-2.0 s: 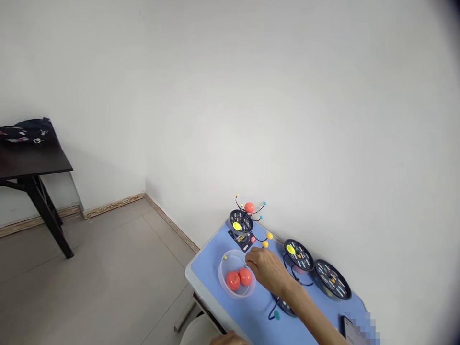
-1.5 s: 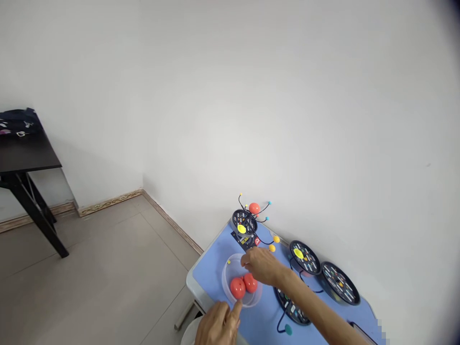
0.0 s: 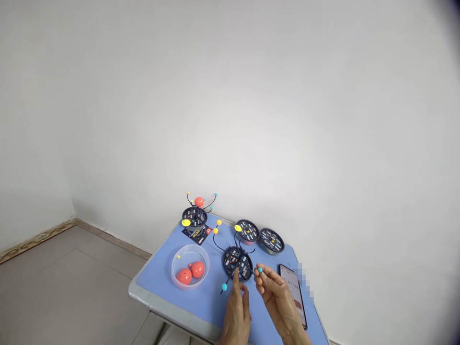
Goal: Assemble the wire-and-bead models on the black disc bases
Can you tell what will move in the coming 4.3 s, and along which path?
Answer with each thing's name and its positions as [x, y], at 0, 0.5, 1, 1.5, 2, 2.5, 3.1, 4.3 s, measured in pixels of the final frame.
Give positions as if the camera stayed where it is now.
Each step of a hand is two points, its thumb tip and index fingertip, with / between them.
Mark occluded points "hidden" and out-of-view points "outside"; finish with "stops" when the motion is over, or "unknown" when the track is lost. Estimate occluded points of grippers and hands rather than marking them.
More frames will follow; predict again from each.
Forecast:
small teal bead: [259, 270] [260, 275] [259, 282] [264, 286] [262, 283] [259, 278] [247, 272] hidden
left hand: [244, 288]/[238, 268] [246, 276]/[245, 268] [247, 274]/[249, 271] [246, 276]/[247, 270] [247, 276]/[248, 271] [244, 276]/[247, 272] [246, 277]/[252, 275] [249, 276]/[249, 286]
right hand: [259, 273]/[257, 266] [261, 277]/[258, 275] [260, 284]/[258, 280] [267, 286]/[262, 282] [266, 283]/[260, 278] [262, 276]/[256, 275] [247, 268]/[244, 272] [253, 278]/[244, 286]

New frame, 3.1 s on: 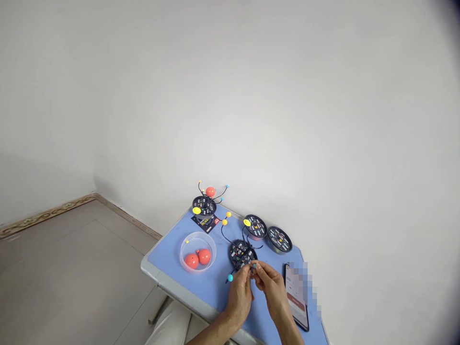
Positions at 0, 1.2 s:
left hand: [252, 271]/[257, 269] [255, 271]/[254, 279]
right hand: [255, 263]/[251, 266] [259, 273]/[249, 278]

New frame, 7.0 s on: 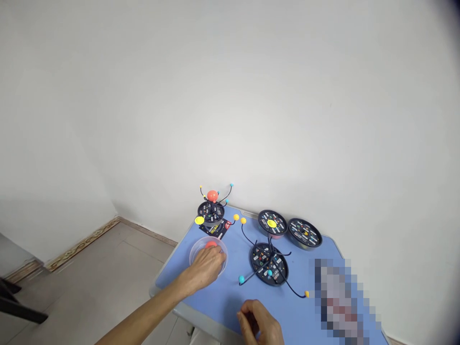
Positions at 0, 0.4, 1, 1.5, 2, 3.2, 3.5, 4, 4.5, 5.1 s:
small yellow bead: hidden hidden hidden [293, 250] [309, 249] [292, 251] [291, 252] hidden hidden hidden
left hand: [216, 262]/[223, 266] [216, 248]/[220, 248] [210, 260]/[215, 250] [212, 261]/[215, 266] unknown

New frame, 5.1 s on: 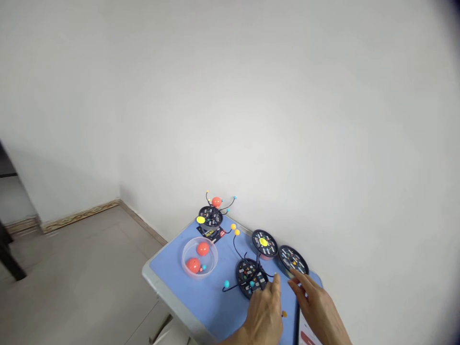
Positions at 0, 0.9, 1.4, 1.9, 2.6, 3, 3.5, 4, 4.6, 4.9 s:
small teal bead: [203, 267] [207, 258] [209, 252] [239, 266] [278, 258] [271, 250] [266, 250] [250, 250] stops
left hand: [274, 301]/[278, 275] [177, 257]/[189, 253] [181, 252]/[189, 249] [218, 257]/[224, 258] [243, 250]/[249, 250] [246, 247]/[253, 247] [243, 260]/[251, 251] [247, 255]/[244, 265] stops
right hand: [291, 278]/[286, 273] [206, 267]/[202, 269] [209, 254]/[206, 257] [241, 266]/[238, 261] [277, 258]/[275, 256] [271, 251]/[267, 249] [267, 250]/[264, 250] [252, 249]/[247, 250] [251, 250]/[246, 251] [252, 249]/[244, 255]

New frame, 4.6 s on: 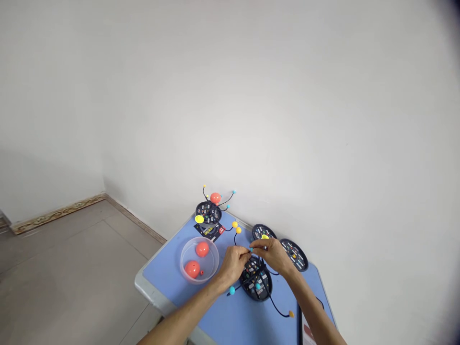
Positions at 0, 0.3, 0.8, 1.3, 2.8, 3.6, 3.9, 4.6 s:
small red bead: [201, 273] [201, 273] [201, 273] [201, 273] hidden hidden [281, 240] [279, 246]
left hand: [251, 253]/[245, 265] [249, 254]/[245, 266] [249, 254]/[242, 266] [248, 253]/[247, 268] [167, 272]/[176, 270] [200, 264]/[206, 264] [244, 251]/[250, 251] [261, 257]/[262, 254]
right hand: [255, 249]/[249, 250] [256, 248]/[248, 255] [256, 249]/[252, 261] [255, 248]/[252, 259] [197, 268]/[198, 261] [248, 239]/[241, 238] [282, 241]/[278, 241] [280, 248]/[277, 247]

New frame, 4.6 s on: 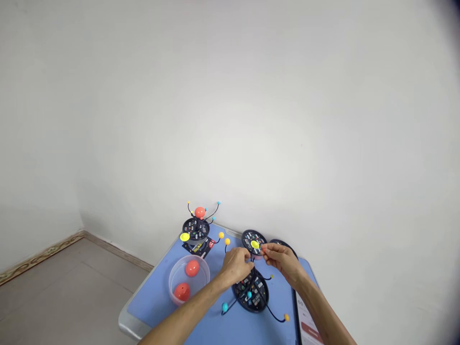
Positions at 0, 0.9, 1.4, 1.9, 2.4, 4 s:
small red bead: [262, 248] [255, 253] hidden hidden hidden [250, 263]
left hand: [250, 263]/[252, 260] [252, 260]/[258, 264] [252, 259]/[258, 262] [253, 259]/[257, 265] [251, 261]/[256, 263] [157, 288]/[166, 289]
right hand: [263, 250]/[262, 249] [258, 257]/[255, 258] [260, 255]/[254, 262] [259, 256]/[255, 263] [260, 256]/[257, 266] [168, 296]/[176, 285]

